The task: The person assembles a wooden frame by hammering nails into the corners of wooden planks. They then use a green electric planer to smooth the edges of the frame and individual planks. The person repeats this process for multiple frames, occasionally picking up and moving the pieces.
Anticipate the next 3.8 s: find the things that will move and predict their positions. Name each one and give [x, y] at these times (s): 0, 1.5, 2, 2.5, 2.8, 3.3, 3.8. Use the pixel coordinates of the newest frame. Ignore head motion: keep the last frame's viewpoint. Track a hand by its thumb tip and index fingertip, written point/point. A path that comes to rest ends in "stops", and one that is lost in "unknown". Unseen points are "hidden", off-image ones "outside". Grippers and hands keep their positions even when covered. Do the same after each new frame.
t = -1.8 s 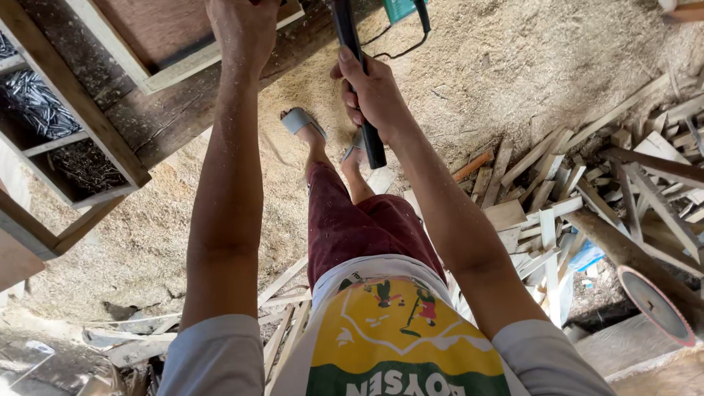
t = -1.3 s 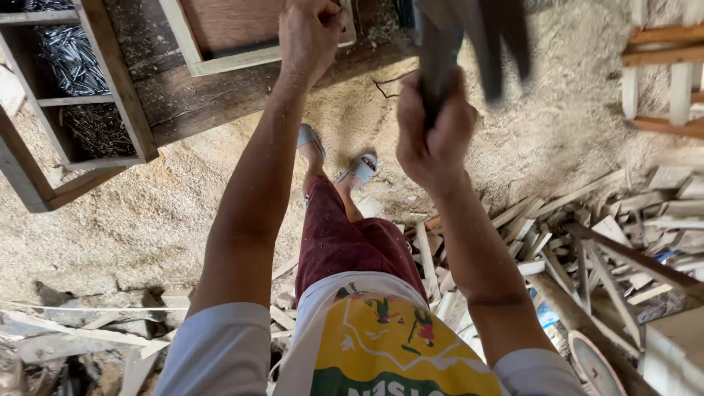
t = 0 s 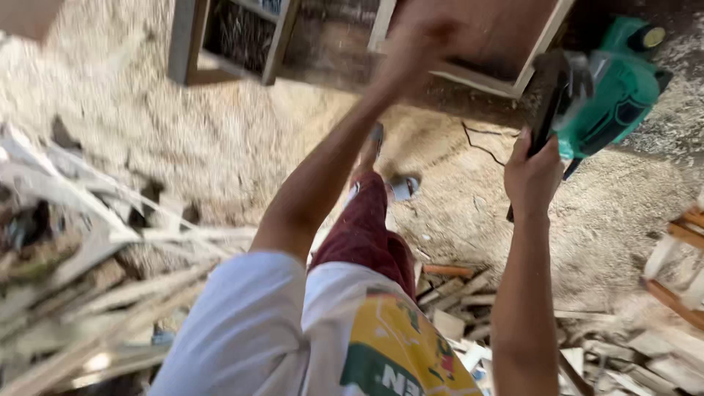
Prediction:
black claw hammer: [544, 116] [602, 140] [612, 118] [691, 126] [588, 100] [608, 99] [561, 95]
wooden drawer frame with plywood bottom: [484, 33] hidden hidden [455, 44] [460, 38] [454, 43] [466, 38]
right hand: [523, 132]/[530, 140] [576, 151]/[562, 170] [587, 135]/[578, 142] [624, 144]/[616, 135] [568, 104]/[562, 114] [586, 106]/[585, 100] [538, 115]/[548, 117]

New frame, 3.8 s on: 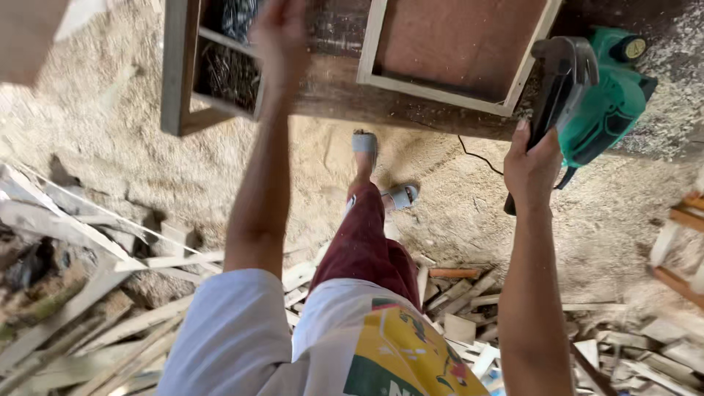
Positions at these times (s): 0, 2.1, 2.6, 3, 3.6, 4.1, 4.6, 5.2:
black claw hammer: [549, 108] [686, 107] [688, 86] [587, 68] [656, 143] [581, 95] stops
wooden drawer frame with plywood bottom: [456, 42] hidden [448, 10] [447, 10] outside [376, 23] [360, 22] [405, 18]
green electric planer: [605, 97] [605, 97] [605, 97] [605, 97] [605, 97] [551, 97] [474, 157] [349, 143]
right hand: [525, 128]/[536, 130] [637, 116]/[628, 112] [629, 88]/[616, 98] [578, 82]/[583, 92] [633, 158]/[646, 162] [544, 90]/[531, 93] [518, 170]/[490, 164] [371, 166]/[380, 176]

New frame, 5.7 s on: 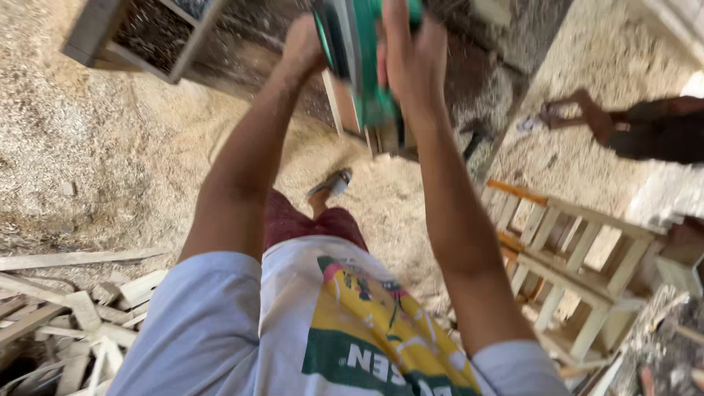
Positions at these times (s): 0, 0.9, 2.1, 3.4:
wooden drawer frame with plywood bottom: [350, 99] [348, 115] [344, 131] [383, 84]
green electric planer: [365, 55] [391, 83] [402, 95] [411, 159]
left hand: [337, 41]/[339, 34] [342, 41]/[341, 37] [336, 51]/[331, 46] [346, 52]/[346, 44]
right hand: [392, 13]/[376, 43] [397, 51]/[387, 82] [404, 65]/[394, 95] [423, 196]/[409, 202]

